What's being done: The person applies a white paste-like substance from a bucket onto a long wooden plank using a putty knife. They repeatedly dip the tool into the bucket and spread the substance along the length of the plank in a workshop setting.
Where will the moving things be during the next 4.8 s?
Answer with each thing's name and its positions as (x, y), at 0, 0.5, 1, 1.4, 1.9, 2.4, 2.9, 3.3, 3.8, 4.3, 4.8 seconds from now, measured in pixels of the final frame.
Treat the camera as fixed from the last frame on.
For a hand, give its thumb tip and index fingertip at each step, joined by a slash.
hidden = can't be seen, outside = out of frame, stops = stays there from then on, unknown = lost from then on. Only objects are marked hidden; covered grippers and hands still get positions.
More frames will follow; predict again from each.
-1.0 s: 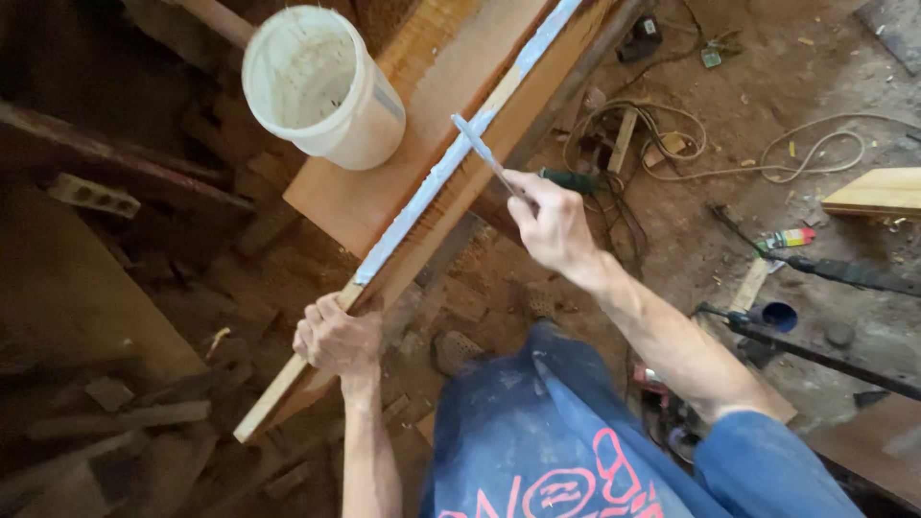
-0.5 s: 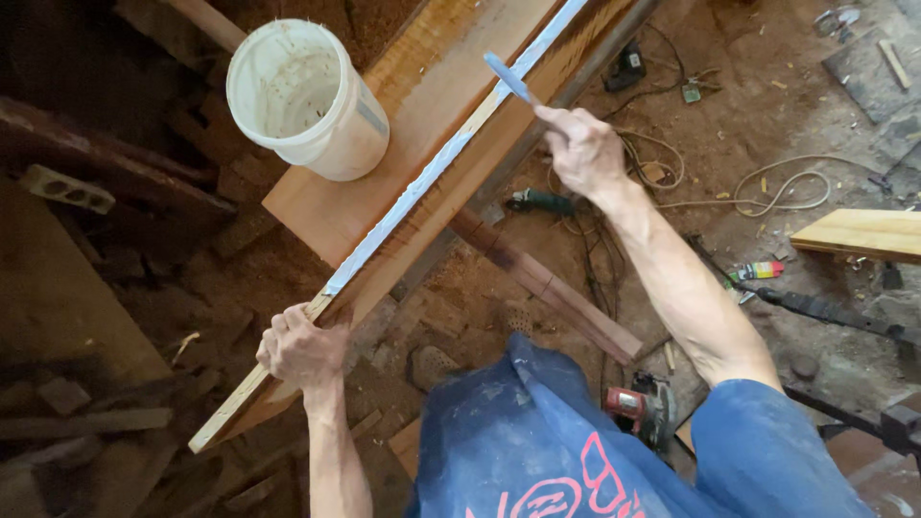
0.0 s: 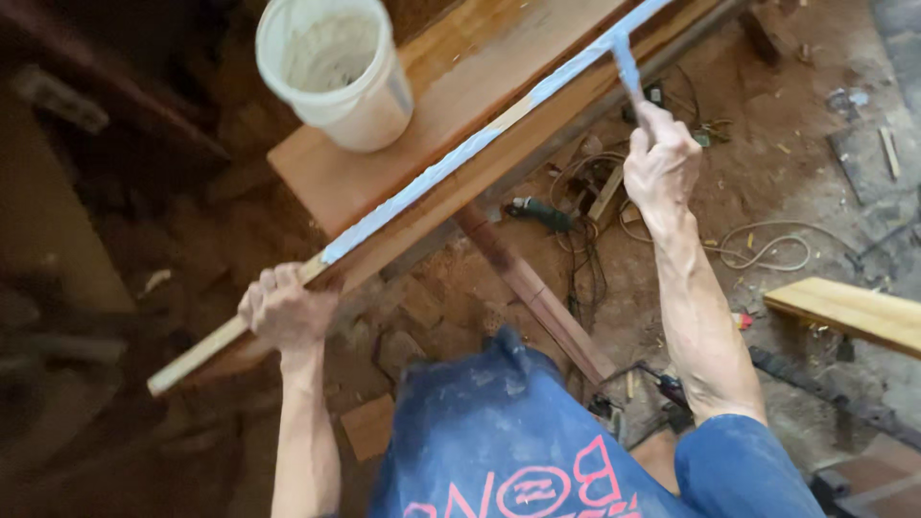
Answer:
paste-coated putty knife: (632, 82) (602, 131) (649, 99) (648, 142) (557, 184) (400, 305) (429, 291) (438, 281) (420, 278) (431, 274) (527, 168)
long wooden plank with pasted edge: (518, 132) (537, 143) (540, 137) (538, 135) (485, 159) (494, 157) (515, 143) (507, 150) (489, 162) (525, 141) (542, 111)
left hand: (337, 261)/(299, 276) (350, 258)/(320, 270) (345, 268)/(317, 261) (340, 274)/(320, 265) (327, 289)/(296, 261) (335, 296)/(299, 268) (342, 295)/(298, 277) (338, 292)/(299, 282) (358, 292)/(317, 275) (354, 283)/(323, 268) (362, 236)/(317, 228)
right hand: (629, 137)/(629, 111) (619, 176)/(622, 151) (641, 165)/(641, 131) (634, 190)/(649, 165) (552, 238)/(562, 214) (421, 327)/(417, 311) (447, 321)/(446, 302) (453, 312)/(454, 292) (437, 314)/(437, 294) (449, 307)/(450, 286) (525, 221)/(537, 200)

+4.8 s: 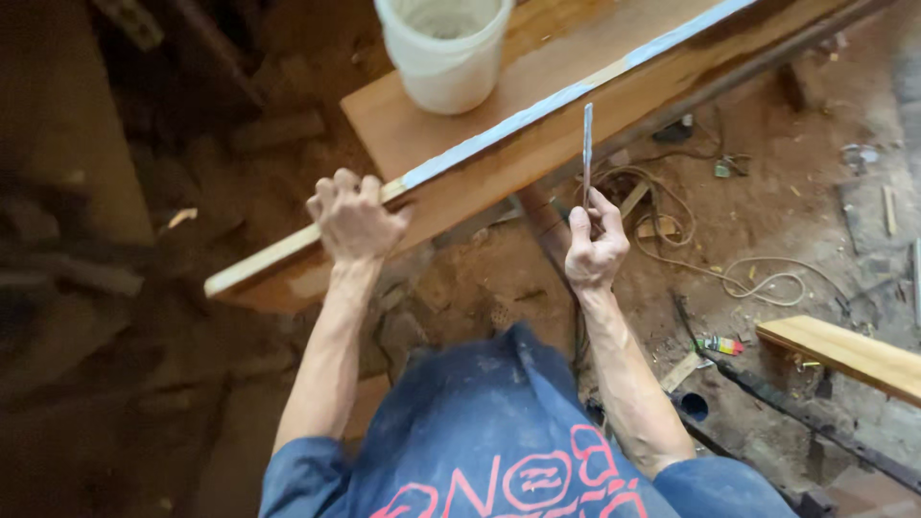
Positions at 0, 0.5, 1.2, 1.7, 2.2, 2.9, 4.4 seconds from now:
paste-coated putty knife: (587, 160) (675, 58) (686, 55) (699, 43) (696, 49) (722, 171) outside
long wooden plank with pasted edge: (619, 104) (624, 91) (628, 88) (625, 90) (619, 85) (668, 84) (624, 74)
left hand: (415, 206)/(374, 192) (424, 194)/(381, 193) (428, 195)/(382, 198) (429, 198)/(389, 198) (424, 197)/(382, 200) (406, 210)/(346, 217) (387, 211)/(352, 213)
right hand: (578, 212)/(592, 193) (659, 113)/(674, 95) (707, 109)/(710, 93) (713, 89)/(703, 87) (700, 112)/(703, 87) (711, 219)/(722, 205) outside/(517, 5)

